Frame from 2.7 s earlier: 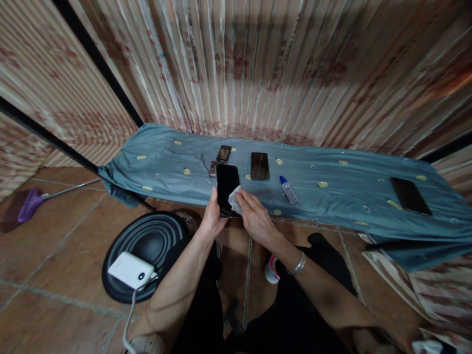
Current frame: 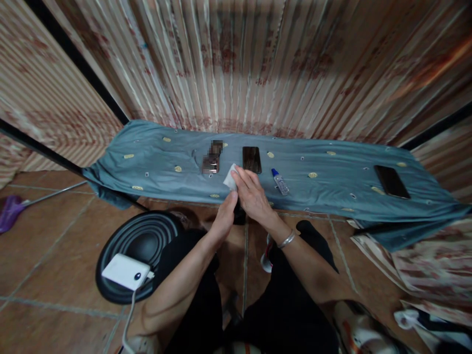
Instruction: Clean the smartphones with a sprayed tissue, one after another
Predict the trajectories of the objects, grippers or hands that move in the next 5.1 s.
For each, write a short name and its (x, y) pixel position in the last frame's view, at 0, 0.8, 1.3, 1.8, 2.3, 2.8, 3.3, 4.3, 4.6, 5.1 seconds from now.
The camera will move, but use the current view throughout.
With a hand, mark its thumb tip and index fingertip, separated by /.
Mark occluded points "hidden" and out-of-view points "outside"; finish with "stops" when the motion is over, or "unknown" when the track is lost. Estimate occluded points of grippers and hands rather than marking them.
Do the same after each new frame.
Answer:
black smartphone with silver edges: (240, 204) (240, 197) (237, 198) (235, 199) (219, 184) (230, 190) (231, 191) (213, 184) (221, 184) (223, 183)
white tissue: (231, 178) (239, 173) (241, 175) (231, 179) (211, 203) (222, 186) (235, 174) (219, 205) stops
right hand: (238, 187)/(228, 171) (245, 181)/(239, 163) (245, 186)/(239, 166) (240, 191)/(230, 171) (219, 214)/(207, 196) (231, 198)/(221, 178) (240, 185)/(233, 167) (226, 214)/(214, 201) (221, 214)/(208, 202) (222, 210)/(209, 199)

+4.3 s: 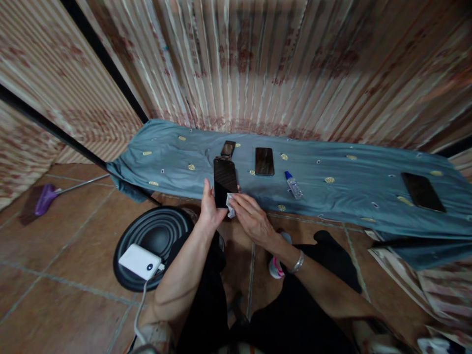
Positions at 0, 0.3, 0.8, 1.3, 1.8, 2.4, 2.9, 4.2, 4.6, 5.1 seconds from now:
black smartphone with silver edges: (226, 183) (233, 184) (235, 183) (246, 200) (245, 191) (238, 187) (241, 184) hidden (243, 185) (230, 181)
white tissue: (231, 205) (225, 207) (229, 206) (241, 177) (251, 175) (242, 188) (233, 200) (256, 177) (247, 188) (239, 204)
left hand: (208, 178)/(230, 179) (213, 180)/(238, 183) (213, 183)/(237, 191) (236, 186)/(246, 178) (233, 184)/(249, 180) (217, 179)/(243, 177) (220, 178)/(242, 185) unknown
right hand: (237, 214)/(227, 200) (233, 214)/(220, 201) (234, 210)/(222, 198) (247, 186)/(237, 173) (255, 180)/(247, 168) (247, 195)/(236, 183) (240, 209)/(228, 195) (259, 180)/(256, 167) (252, 188)/(248, 177) (244, 204)/(238, 194)

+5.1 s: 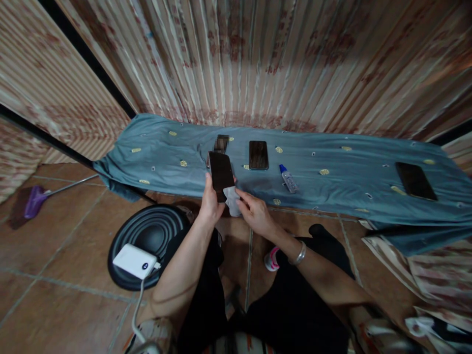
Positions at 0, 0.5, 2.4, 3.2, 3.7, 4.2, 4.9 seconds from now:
black smartphone with silver edges: (222, 177) (227, 180) hidden (231, 180) (243, 196) (238, 186) (232, 182)
white tissue: (232, 201) (227, 200) (243, 177) (224, 203) (237, 174) (242, 171) (235, 178)
right hand: (237, 200)/(231, 190) (234, 207)/(225, 196) (248, 183)/(241, 169) (231, 210)/(218, 195) (244, 181)/(235, 167) (248, 177)/(240, 163) (242, 186)/(231, 172)

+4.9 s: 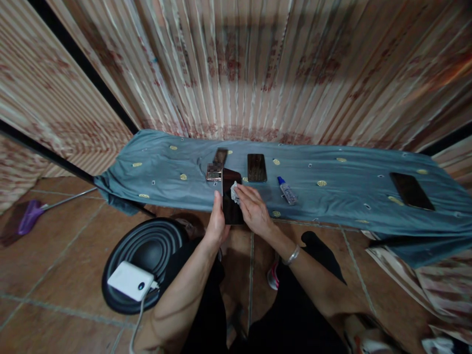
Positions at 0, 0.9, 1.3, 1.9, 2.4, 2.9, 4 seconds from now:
black smartphone with silver edges: (232, 197) (226, 192) (234, 194) (245, 202) (229, 197) (202, 196) (210, 200)
white tissue: (235, 192) (221, 215) (229, 202) (247, 179) (240, 184) (223, 225) (204, 223)
left hand: (217, 189)/(235, 183) (206, 191)/(232, 189) (223, 195)/(237, 194) (243, 201)/(246, 194) (220, 193)/(230, 192) (186, 193)/(203, 184) (190, 203)/(220, 201)
right hand: (242, 200)/(231, 187) (228, 224)/(216, 211) (234, 210)/(223, 198) (250, 183)/(243, 175) (237, 182)/(234, 184) (221, 218)/(219, 224) (213, 232)/(198, 215)

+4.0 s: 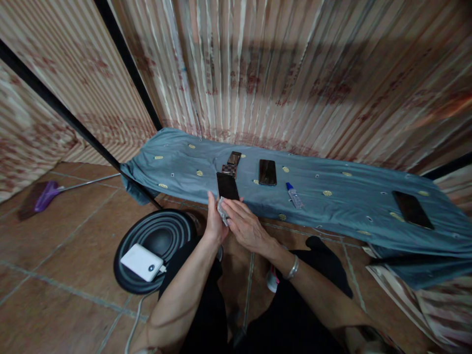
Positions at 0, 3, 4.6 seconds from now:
black smartphone with silver edges: (229, 192) (247, 209) (241, 200)
white tissue: (223, 210) (246, 187) (247, 191)
left hand: (210, 193)/(237, 194) (243, 201)/(253, 205) (229, 193)/(243, 188)
right hand: (230, 219)/(219, 202) (254, 196)/(244, 180) (251, 197)/(248, 183)

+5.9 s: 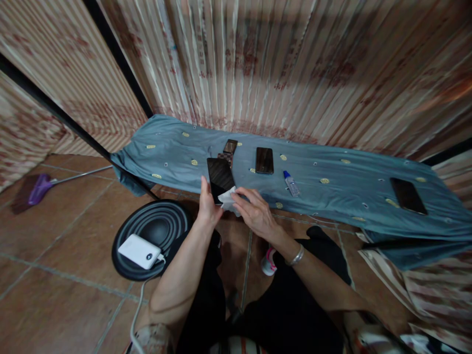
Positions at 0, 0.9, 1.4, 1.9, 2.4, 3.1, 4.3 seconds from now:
black smartphone with silver edges: (221, 181) (239, 187) (245, 197) (241, 190) (241, 189) (240, 189) (252, 193)
white tissue: (228, 200) (233, 194) (243, 182) (257, 180) (257, 185) (252, 186) (257, 175)
left hand: (205, 175)/(225, 172) (222, 183)/(242, 185) (230, 184)/(250, 179) (222, 179)/(245, 180) (234, 182)/(230, 175) (252, 201)/(235, 176) (256, 191)/(256, 187)
right hand: (235, 204)/(226, 195) (237, 196)/(226, 187) (248, 185)/(239, 173) (253, 178)/(248, 177) (250, 180)/(251, 182) (249, 181)/(246, 178) (256, 182)/(251, 167)

